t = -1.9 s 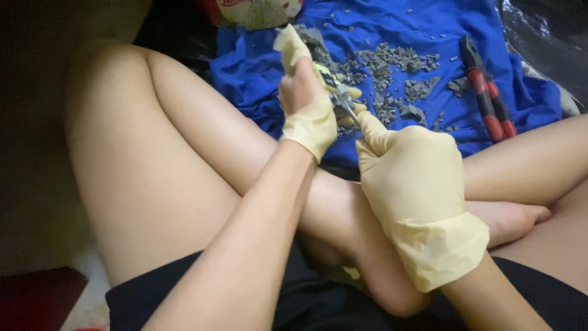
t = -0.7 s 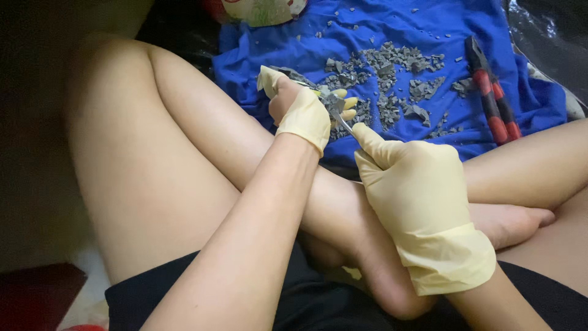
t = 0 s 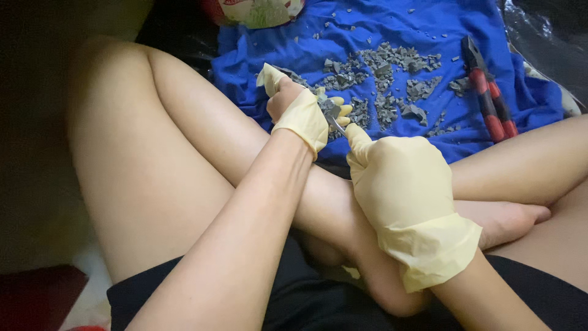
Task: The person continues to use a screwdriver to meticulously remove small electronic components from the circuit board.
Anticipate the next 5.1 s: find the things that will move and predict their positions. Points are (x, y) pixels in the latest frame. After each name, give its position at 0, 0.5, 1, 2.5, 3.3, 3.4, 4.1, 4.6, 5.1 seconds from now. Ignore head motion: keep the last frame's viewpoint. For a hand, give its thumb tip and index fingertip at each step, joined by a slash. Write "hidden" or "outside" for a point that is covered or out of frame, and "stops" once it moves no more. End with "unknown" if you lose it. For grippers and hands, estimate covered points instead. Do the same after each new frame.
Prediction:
left hand: (285, 82)/(292, 99) (283, 85)/(292, 100) (281, 79)/(292, 94) (284, 86)/(300, 96) stops
right hand: (348, 140)/(360, 151) (351, 152)/(358, 149) (354, 149)/(347, 135) (365, 157)/(360, 127) (366, 152)/(356, 127) (367, 155)/(356, 126) (365, 157)/(352, 130) (359, 155)/(355, 127) (366, 155)/(359, 127)

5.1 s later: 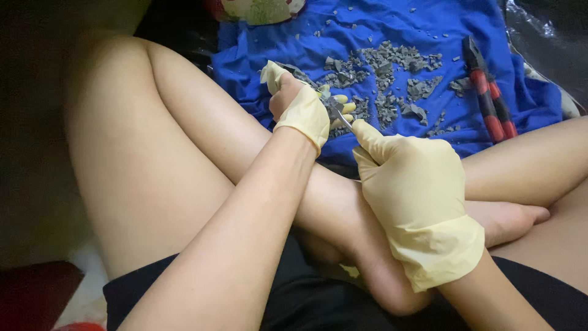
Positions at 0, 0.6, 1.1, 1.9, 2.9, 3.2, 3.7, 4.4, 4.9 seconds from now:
flathead screwdriver with amber handle: (349, 126) (352, 127) (350, 128) (353, 132) (371, 144) (370, 145) (370, 145) (353, 137) (356, 135)
left hand: (281, 80)/(304, 94) (279, 81)/(300, 95) (284, 85)/(298, 94) (282, 83)/(301, 100) (289, 84)/(306, 101) (286, 83)/(303, 102) stops
right hand: (366, 153)/(359, 125) (367, 156)/(364, 126) (365, 156)/(361, 127) (367, 159)/(363, 129) (372, 157)/(367, 145) (372, 157)/(365, 145) (372, 159)/(364, 146) (365, 161)/(360, 148) (366, 161)/(368, 139)

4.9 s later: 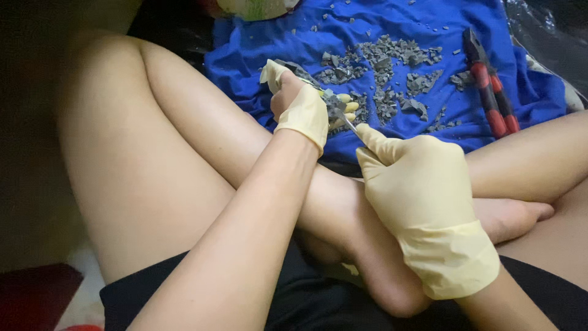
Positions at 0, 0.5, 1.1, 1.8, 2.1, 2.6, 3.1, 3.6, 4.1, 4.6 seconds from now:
flathead screwdriver with amber handle: (354, 130) (349, 131) (352, 124) (367, 106) (358, 127) (362, 127) (361, 119) (359, 113) (353, 125) (365, 121)
left hand: (285, 83)/(298, 98) (287, 79)/(296, 98) (305, 87)/(339, 87) (289, 132)/(314, 132) (286, 137)/(308, 138) (281, 131)/(302, 136) (272, 78)/(302, 102) (265, 90)/(290, 112) (281, 88)/(297, 109) (296, 81)/(305, 99)
right hand: (364, 156)/(366, 133) (360, 158)/(359, 140) (349, 150)/(351, 129) (369, 122)/(369, 106) (364, 138)/(355, 136) (366, 125)/(385, 188) (368, 121)/(397, 149) (364, 116)/(392, 125) (356, 139)/(356, 127) (378, 131)/(381, 119)

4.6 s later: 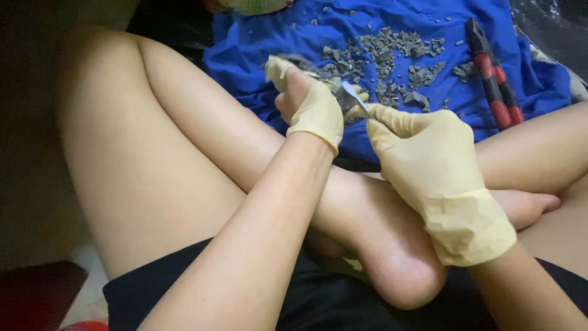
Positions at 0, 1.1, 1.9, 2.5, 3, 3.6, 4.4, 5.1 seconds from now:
circuit board with gray potting: (321, 80) (374, 61) (358, 60) (323, 82) (323, 83) (318, 86) (380, 73) (389, 107)
flathead screwdriver with amber handle: (367, 113) (416, 87) (419, 87) (383, 125) (386, 124) (386, 128) (459, 60) (465, 62)
left hand: (297, 74)/(306, 93) (347, 61)/(356, 84) (333, 55)/(349, 75) (289, 49)/(317, 90) (279, 59)/(308, 81) (275, 80)/(339, 71) (359, 60)/(423, 78) (349, 122)/(284, 68)
right hand: (381, 122)/(384, 111) (390, 86)/(391, 73) (389, 108)/(382, 97) (396, 142)/(383, 130) (396, 137)/(384, 126) (397, 132)/(396, 130) (413, 53)/(426, 66) (412, 79)/(440, 70)

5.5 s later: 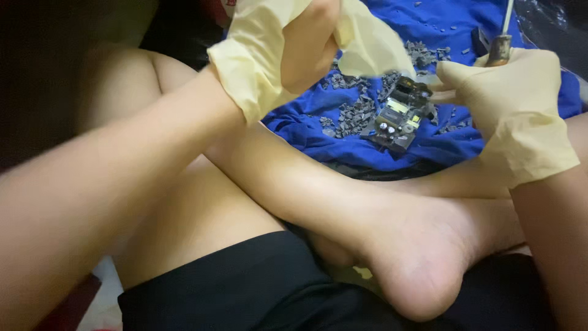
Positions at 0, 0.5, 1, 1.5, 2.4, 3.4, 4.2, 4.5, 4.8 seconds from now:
flathead screwdriver with amber handle: (501, 44) (446, 85) (451, 95) (435, 78) (446, 80) (465, 78) (453, 85) (454, 86) (459, 84)
left hand: (339, 31)/(339, 20) (361, 72)/(335, 35) (357, 98)/(355, 91) (347, 102)/(338, 93) (346, 101)/(339, 92) (365, 103)/(345, 99) (360, 97)/(356, 88) (354, 94)/(344, 95) (360, 89)/(351, 88)
right hand: (441, 72)/(457, 85) (399, 85)/(421, 108) (419, 77)/(432, 99) (372, 111)/(419, 119) (402, 83)/(380, 93) (405, 82)/(402, 77) (401, 94)/(391, 84) (398, 91)/(401, 89) (400, 83)/(419, 90)

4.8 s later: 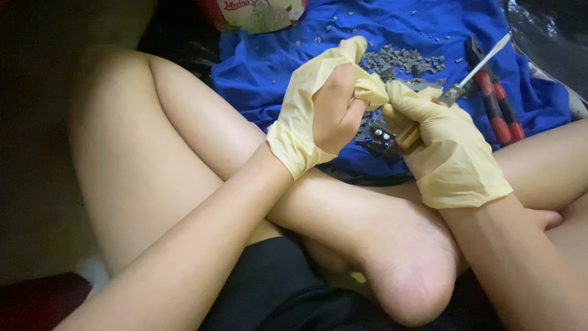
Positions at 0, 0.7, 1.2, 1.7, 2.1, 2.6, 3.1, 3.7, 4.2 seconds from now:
flathead screwdriver with amber handle: (451, 95) (445, 90) (457, 77) (443, 89) (453, 81) (449, 92) (439, 81) (454, 77) (466, 69)
left hand: (355, 98)/(345, 97) (382, 112)/(365, 102) (384, 115)/(371, 117) (356, 90)/(363, 72) (380, 108)/(360, 106) (377, 107)/(351, 106) (379, 118)/(377, 82) (367, 120)/(361, 103) (362, 128)/(361, 111)
right hand: (394, 92)/(412, 100) (396, 106)/(417, 109) (403, 98)/(432, 100) (391, 100)/(410, 106) (400, 101)/(422, 107) (398, 96)/(420, 107) (384, 104)/(417, 106) (405, 67)/(390, 87) (393, 93)/(438, 102)

